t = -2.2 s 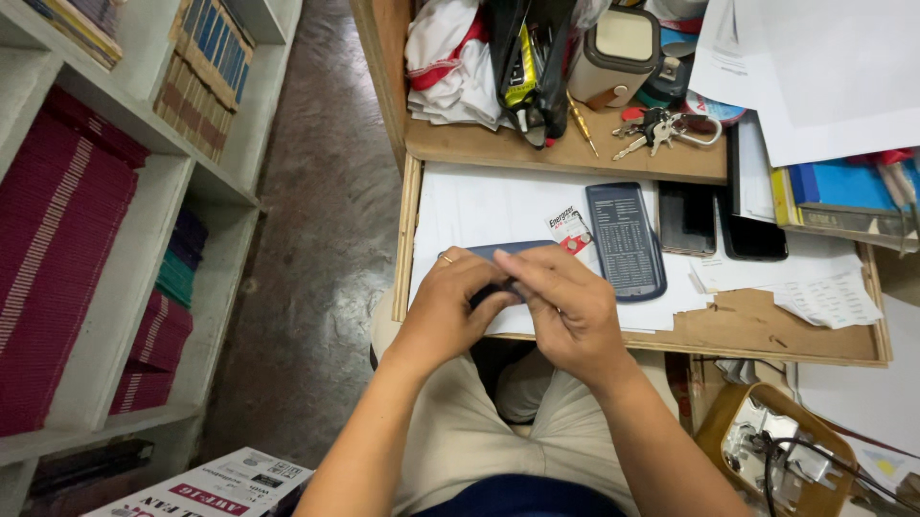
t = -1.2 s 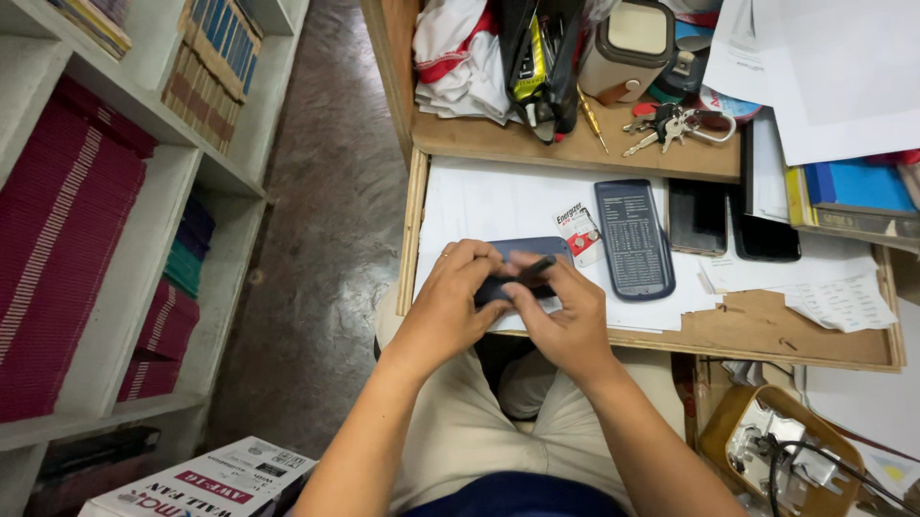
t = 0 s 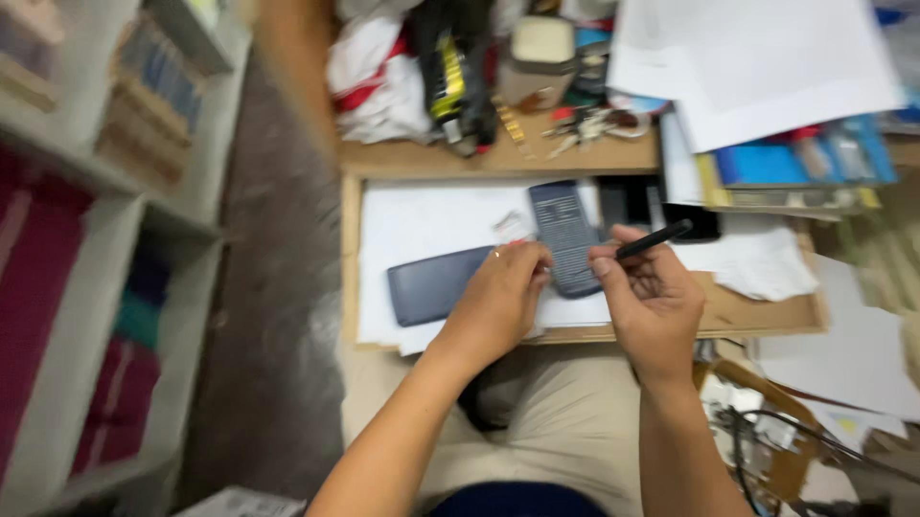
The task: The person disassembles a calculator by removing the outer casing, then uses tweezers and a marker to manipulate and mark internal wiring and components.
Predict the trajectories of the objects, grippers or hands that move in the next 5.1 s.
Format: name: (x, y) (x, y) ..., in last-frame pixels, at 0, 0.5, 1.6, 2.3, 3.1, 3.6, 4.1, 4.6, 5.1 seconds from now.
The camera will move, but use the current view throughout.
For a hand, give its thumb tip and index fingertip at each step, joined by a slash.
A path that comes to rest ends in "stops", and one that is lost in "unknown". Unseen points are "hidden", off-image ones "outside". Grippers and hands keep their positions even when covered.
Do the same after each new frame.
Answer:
dark blue calculator: (457, 283) (457, 283) (432, 290) (429, 292) (431, 293) (430, 292) (431, 291) (428, 291) (446, 291)
black-handled screwdriver: (637, 247) (676, 253) (457, 249) (457, 248) (457, 248) (439, 249) stops
left hand: (545, 279)/(549, 268) (557, 272)/(573, 257) (432, 326)/(409, 245) (431, 326)/(408, 248) (435, 324)/(423, 261) (434, 324)/(432, 270) (435, 325)/(431, 271) (437, 320)/(429, 263) (441, 267)/(441, 270)
right hand: (599, 259)/(617, 229) (636, 265)/(658, 234) (449, 260)/(474, 202) (450, 259)/(473, 201) (447, 257)/(467, 205) (423, 261)/(426, 224) (408, 251)/(387, 241) (443, 250)/(395, 230) (429, 265)/(423, 234)

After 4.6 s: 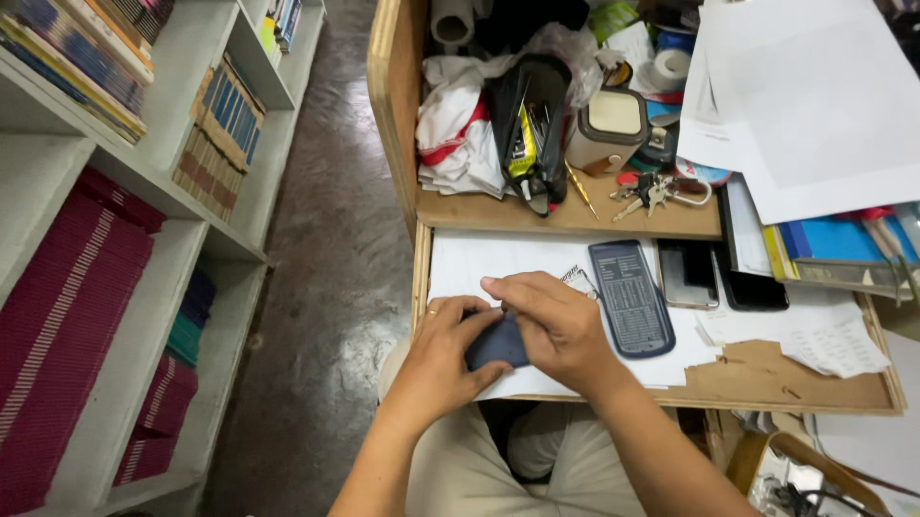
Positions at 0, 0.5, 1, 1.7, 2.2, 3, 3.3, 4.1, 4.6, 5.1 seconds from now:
dark blue calculator: (497, 339) (511, 339) (510, 337) (516, 337) (522, 335) (533, 330) (527, 336) (478, 331) (493, 334) (490, 334)
black-handled screwdriver: (521, 307) (521, 308) (533, 304) (566, 297) (705, 292) (706, 314) (730, 303) (585, 291) (591, 326) (571, 344)
left hand: (507, 369)/(501, 312) (509, 316)/(509, 318) (511, 340)/(500, 301) (499, 316)/(500, 316) (566, 323)/(558, 313) (549, 368)/(556, 304) (546, 359)/(552, 310) (481, 353)/(439, 289) (504, 360)/(501, 315) (530, 359)/(544, 328)
right hand: (527, 305)/(488, 284) (511, 317)/(507, 287) (514, 313)/(511, 297) (542, 310)/(548, 277) (661, 298)/(681, 268) (673, 320)/(688, 292) (691, 313)/(705, 284) (568, 305)/(580, 261) (572, 342)/(636, 286) (557, 352)/(584, 317)

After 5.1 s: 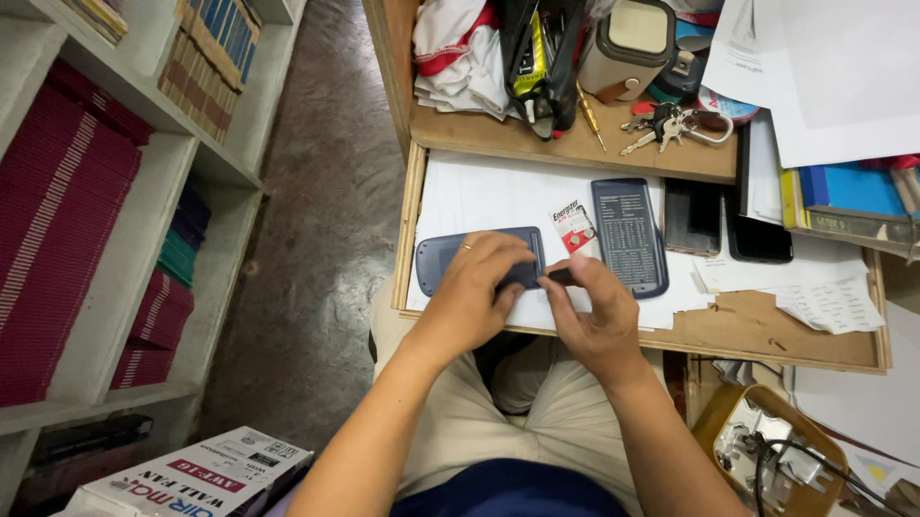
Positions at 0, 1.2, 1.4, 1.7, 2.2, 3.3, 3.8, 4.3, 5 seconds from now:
black-handled screwdriver: (561, 276) (560, 280) (557, 278) (604, 251) (603, 263) (672, 288) (692, 231) (583, 211) (569, 216)
left hand: (518, 290)/(534, 258) (545, 284)/(528, 287) (539, 301)/(537, 258) (533, 301)/(535, 261) (532, 282)/(532, 271) (523, 257)/(532, 250) (524, 302)/(529, 235) (515, 242)/(551, 230) (524, 242)/(550, 228)
right hand: (546, 284)/(576, 247) (531, 280)/(537, 256) (538, 281)/(545, 251) (580, 263)/(587, 230) (586, 271)/(586, 248) (657, 281)/(650, 275) (675, 242)/(673, 224) (578, 223)/(608, 173) (560, 216)/(564, 196)

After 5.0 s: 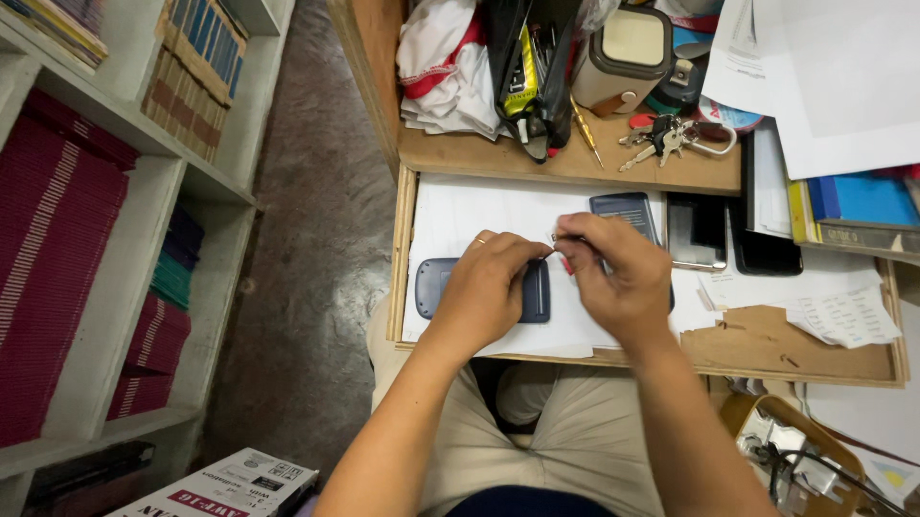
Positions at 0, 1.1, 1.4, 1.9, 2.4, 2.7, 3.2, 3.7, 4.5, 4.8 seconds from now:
dark blue calculator: (483, 290) (483, 290) (483, 290) (483, 287) (483, 287) (483, 287) (487, 285) (487, 291) (493, 267) (484, 268)
black-handled screwdriver: (566, 241) (565, 242) (592, 231) (624, 235) (699, 240) (735, 253) (726, 289) (602, 288) (602, 262) (596, 268)
left hand: (521, 266)/(547, 251) (545, 266)/(543, 251) (521, 256)/(539, 250) (540, 258)/(540, 256) (626, 265)/(609, 268) (644, 275)/(653, 277) (523, 331)/(539, 265) (510, 333)/(519, 245) (491, 239)/(504, 232) (468, 228)/(503, 227)
right hand: (557, 241)/(561, 221) (545, 250)/(553, 232) (569, 249)/(575, 219) (599, 253)/(613, 223) (668, 255)/(685, 226) (708, 274)/(725, 248) (730, 309)/(733, 281) (608, 329)/(609, 297) (603, 293)/(612, 281) (548, 345)/(556, 306)

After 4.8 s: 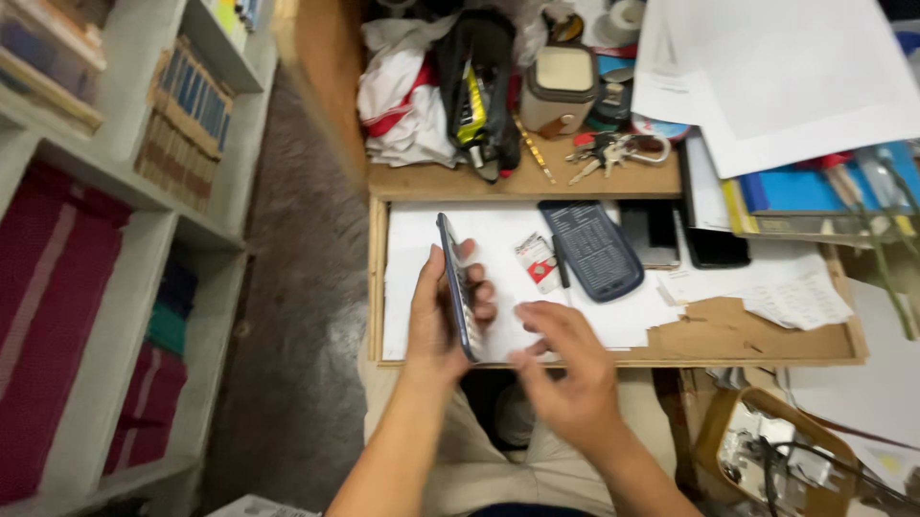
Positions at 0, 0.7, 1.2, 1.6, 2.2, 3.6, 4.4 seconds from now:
left hand: (437, 250)/(471, 246) (416, 263)/(440, 240) (427, 257)/(442, 254) (455, 258)/(447, 244) (462, 261)/(423, 220) (463, 263)/(468, 260) (461, 254)/(464, 251)
right hand: (516, 350)/(519, 313) (481, 365)/(476, 334) (491, 360)/(486, 329) (512, 342)/(510, 307) (518, 339)/(516, 312) (495, 349)/(488, 316) (496, 335)/(491, 296)

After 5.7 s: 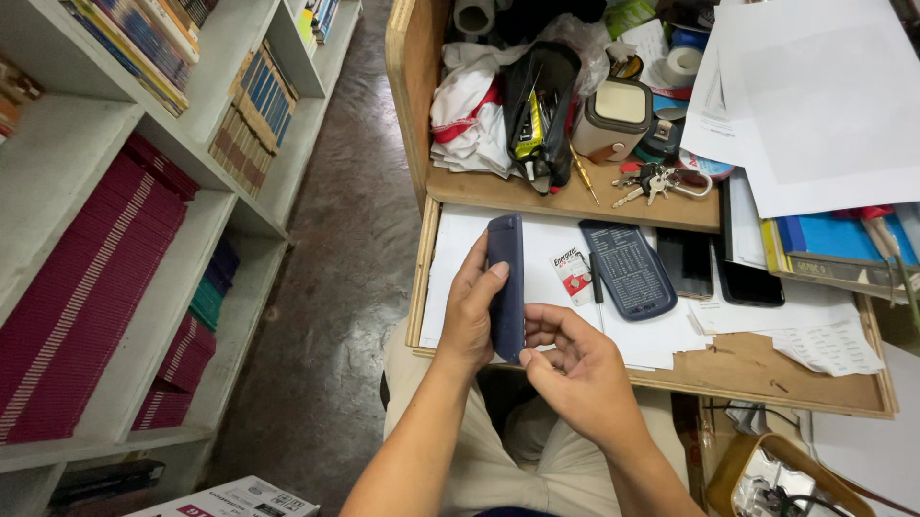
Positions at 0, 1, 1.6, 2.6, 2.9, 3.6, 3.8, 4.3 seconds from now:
dark blue calculator: (506, 289) (522, 283) (525, 290) (535, 315) (532, 311) (538, 309) (537, 316) (528, 315)
left hand: (504, 265)/(503, 228) (546, 328)/(516, 235) (535, 325)/(528, 238) (531, 349)/(560, 267) (522, 347)/(558, 261) (543, 335)/(540, 261) (548, 349)/(541, 277) (520, 351)/(521, 285)
right hand: (523, 354)/(520, 313) (552, 317)/(547, 284) (549, 325)/(542, 301) (548, 328)/(558, 248) (548, 303)/(536, 270) (552, 323)/(533, 285) (558, 335)/(542, 298) (540, 344)/(538, 292)

